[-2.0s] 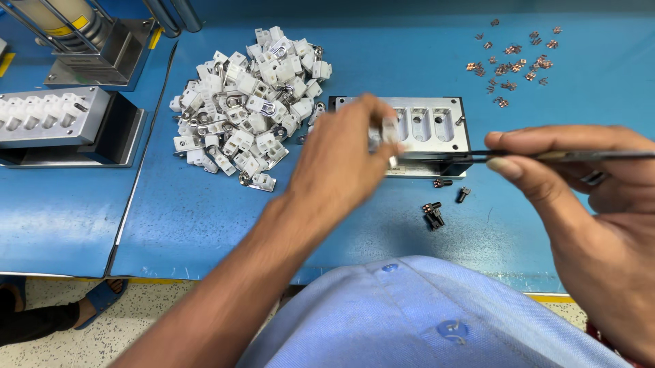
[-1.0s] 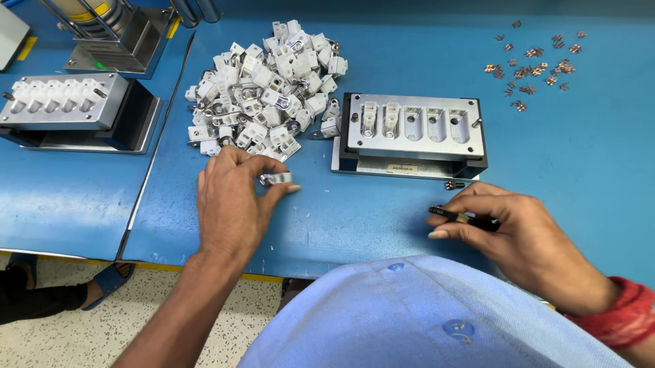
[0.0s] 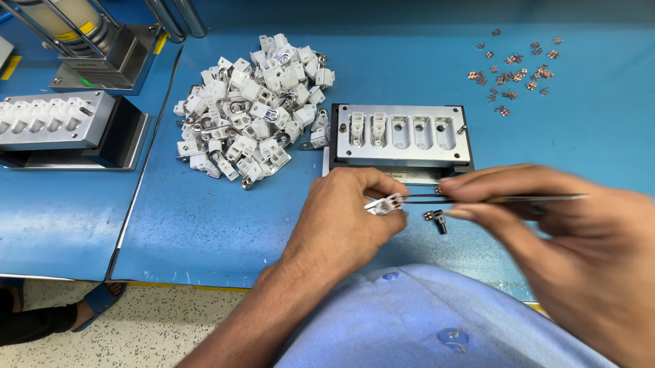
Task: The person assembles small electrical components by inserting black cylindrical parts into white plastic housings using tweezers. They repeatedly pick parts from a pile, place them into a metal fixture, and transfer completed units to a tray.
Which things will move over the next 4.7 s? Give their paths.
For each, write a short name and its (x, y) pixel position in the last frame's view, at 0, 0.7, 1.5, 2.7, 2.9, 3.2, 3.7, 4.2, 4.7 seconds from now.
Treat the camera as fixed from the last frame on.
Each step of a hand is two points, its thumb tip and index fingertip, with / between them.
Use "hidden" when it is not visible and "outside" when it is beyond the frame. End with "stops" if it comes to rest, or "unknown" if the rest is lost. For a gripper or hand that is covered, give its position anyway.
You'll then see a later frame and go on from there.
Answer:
black tweezers: (496, 198) (507, 185) (489, 190) (462, 223) (464, 225) (462, 228) (456, 205) (530, 199) (587, 159)
white plastic housing: (385, 204) (396, 194) (397, 199) (402, 130) stops
white plastic housing: hidden hidden hidden (319, 158) (313, 165) (315, 183) (396, 206) (397, 203) (433, 113)
black cylindrical part: hidden hidden hidden (431, 216) (431, 216) (437, 221) (418, 209) hidden hidden
left hand: (401, 218)/(398, 195) (405, 206)/(412, 190) (409, 220)/(419, 190) (313, 168)/(317, 139) (312, 174)/(312, 160) (327, 185)/(314, 174) (424, 223)/(423, 192) (410, 222)/(416, 203) (443, 133)/(430, 106)
right hand: (468, 209)/(463, 188) (464, 199)/(458, 175) (450, 204)/(447, 186) (433, 234)/(443, 208) (444, 244)/(456, 229) (435, 242)/(446, 231) (436, 220)/(429, 198) (497, 209)/(495, 194) (540, 156)/(552, 137)

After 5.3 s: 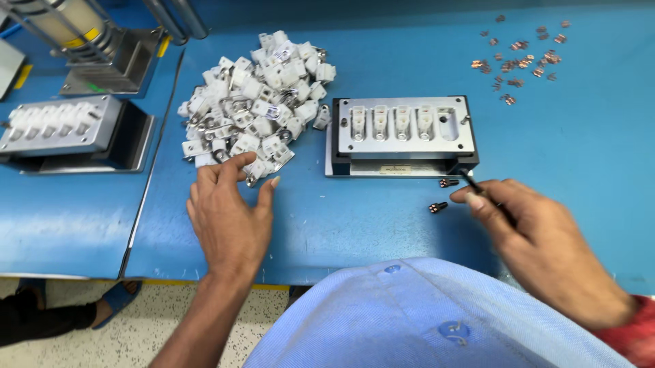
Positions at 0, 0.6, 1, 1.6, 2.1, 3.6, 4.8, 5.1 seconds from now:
black tweezers: (484, 196) (443, 205) (444, 221) (457, 172) (549, 179) (550, 198) (531, 193) (547, 199)
metal five-slot fixture plate: (404, 126) (404, 126) (404, 126) (404, 126) (404, 126) (404, 126) (60, 127) (60, 127)
white plastic housing: hidden hidden (286, 179) (392, 189) (392, 186) (453, 121) hidden hidden
black cylindrical part: (438, 206) (417, 218) (416, 236) hidden hidden hidden hidden hidden
left hand: (274, 184)/(253, 161) (313, 193)/(307, 177) (295, 195)/(280, 182) (404, 209)/(406, 173) (407, 198)/(408, 175) (479, 155)/(445, 91) (48, 130)/(71, 134) (64, 241)/(47, 200)
right hand: (469, 200)/(460, 197) (428, 224)/(429, 226) (422, 241)/(415, 236) (421, 177)/(422, 179) (510, 190)/(512, 171) (528, 204)/(516, 176) (510, 202)/(499, 178) (531, 201)/(518, 196)

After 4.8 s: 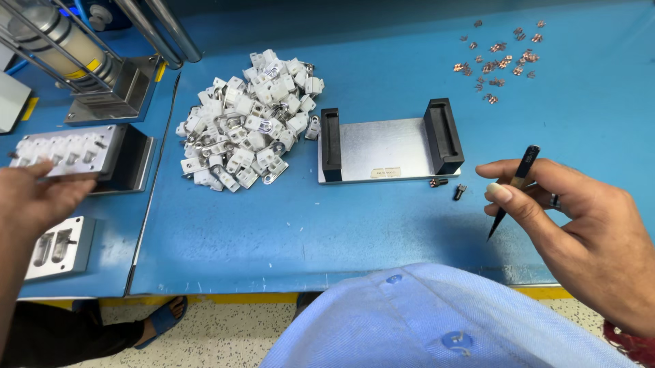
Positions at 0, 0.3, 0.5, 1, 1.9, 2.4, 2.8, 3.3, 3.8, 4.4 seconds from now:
black tweezers: (515, 187) (535, 193) (500, 196) (484, 199) (489, 203) (477, 221) (485, 211) (486, 209) (444, 177) (475, 172)
metal five-slot fixture plate: (56, 248) (61, 245) (59, 246) (388, 165) (390, 130) stops
white plastic housing: hidden hidden hidden hidden hidden hidden hidden (322, 138) (389, 183) (387, 184)
black cylindrical part: (460, 192) (460, 192) (460, 192) hidden hidden (453, 212) (457, 203) (454, 201) (407, 174) hidden
left hand: (51, 157)/(74, 159) (69, 263)/(52, 224) (65, 273)/(63, 211) (351, 226)/(370, 131) (305, 143)/(315, 113) (307, 148)/(315, 114) (314, 146)/(312, 114) (335, 137)/(313, 133) (404, 196)/(407, 169) (401, 203)/(408, 177)
right hand: (495, 197)/(484, 175) (519, 196)/(508, 192) (474, 201)/(485, 187) (451, 197)/(467, 186) (458, 209)/(471, 198) (449, 220)/(450, 209) (456, 214)/(461, 201) (456, 211)/(460, 197) (425, 190)/(416, 176) (442, 180)/(437, 162)

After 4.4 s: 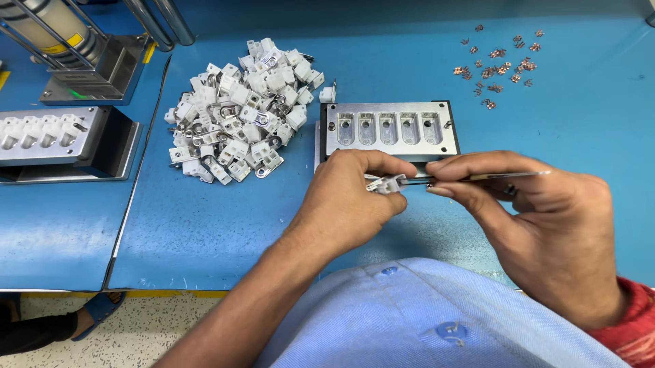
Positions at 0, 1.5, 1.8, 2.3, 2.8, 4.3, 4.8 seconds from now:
black tweezers: (479, 177) (447, 211) (438, 206) (441, 187) (442, 195) (560, 194) (562, 224)
white plastic housing: (386, 184) (345, 128) stops
white plastic housing: (327, 94) (336, 78) (329, 125) (358, 194) (383, 187) (365, 129) (365, 129)
left hand: (399, 205)/(407, 178) (341, 89)/(340, 71) (344, 149)/(325, 103) (365, 205)/(371, 177) (397, 203)/(397, 179) unknown
right hand: (444, 183)/(441, 164) (412, 231)/(439, 224) (411, 215)/(424, 198) (401, 223)/(412, 206) (428, 212)/(422, 202) (536, 202)/(537, 183) (540, 226)/(544, 210)

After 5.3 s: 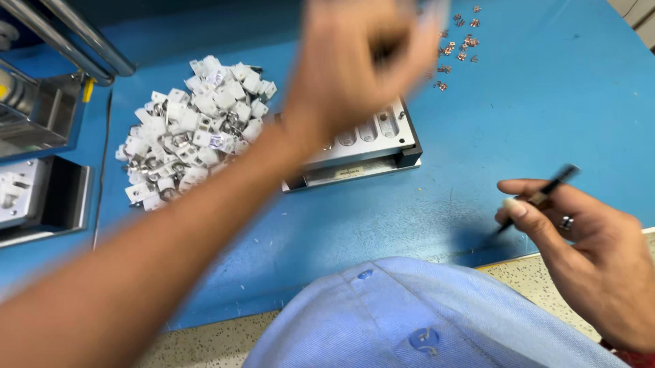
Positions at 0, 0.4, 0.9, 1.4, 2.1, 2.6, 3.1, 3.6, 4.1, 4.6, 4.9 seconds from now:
black tweezers: (535, 199) (516, 79) (471, 30) (528, 124) (398, 62) (482, 189) (424, 157) (429, 169) (425, 155) (442, 146) (411, 131)
white plastic housing: hidden hidden hidden hidden hidden hidden hidden hidden hidden (273, 136) (349, 150)
bunch of black cylindrical parts: hidden (368, 219) (345, 204) (377, 204) (346, 233) stops
black cylindrical part: hidden hidden hidden hidden hidden (390, 184) (388, 181) (396, 191) (386, 184) (401, 160) (378, 152)
right hand: (512, 208)/(506, 193) (504, 90)/(509, 78) (462, 41)/(463, 32) (532, 132)/(530, 121) (378, 85)/(392, 67) (454, 205)/(449, 195) (408, 179)/(397, 175) (418, 183)/(414, 198) (406, 177)/(395, 188) (424, 142)/(425, 166) (390, 124)/(391, 141)

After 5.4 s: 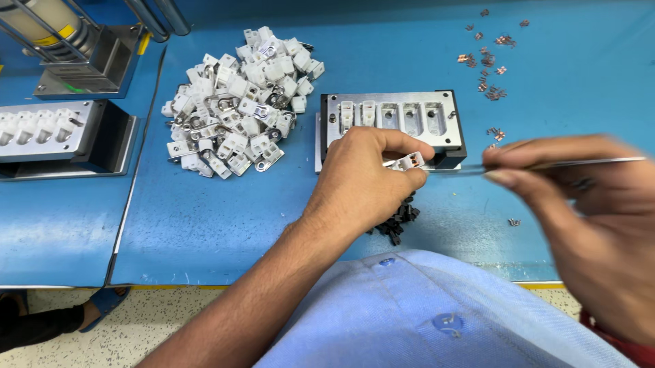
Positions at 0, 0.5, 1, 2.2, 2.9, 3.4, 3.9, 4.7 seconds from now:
black tweezers: (532, 166) (553, 134) (609, 199) (487, 198) (500, 156) (562, 176) (585, 147) (568, 169)
white plastic housing: (406, 163) (397, 111) (391, 117) stops
white plastic housing: hidden hidden hidden hidden (442, 165) (434, 176) (413, 109) (413, 121)
left hand: (420, 179)/(425, 160) (406, 132)/(399, 105) (430, 183)/(426, 167) (327, 149)/(330, 126) (447, 186)/(459, 161) (441, 200)/(449, 173) (427, 129)/(409, 99) (464, 171)/(457, 173)
right hand: (496, 177)/(501, 162) (503, 142)/(521, 120) (590, 179)/(567, 179) (443, 218)/(442, 203) (454, 172)/(455, 168) (546, 172)/(536, 165) (562, 146)/(564, 134) (524, 168)/(537, 157)

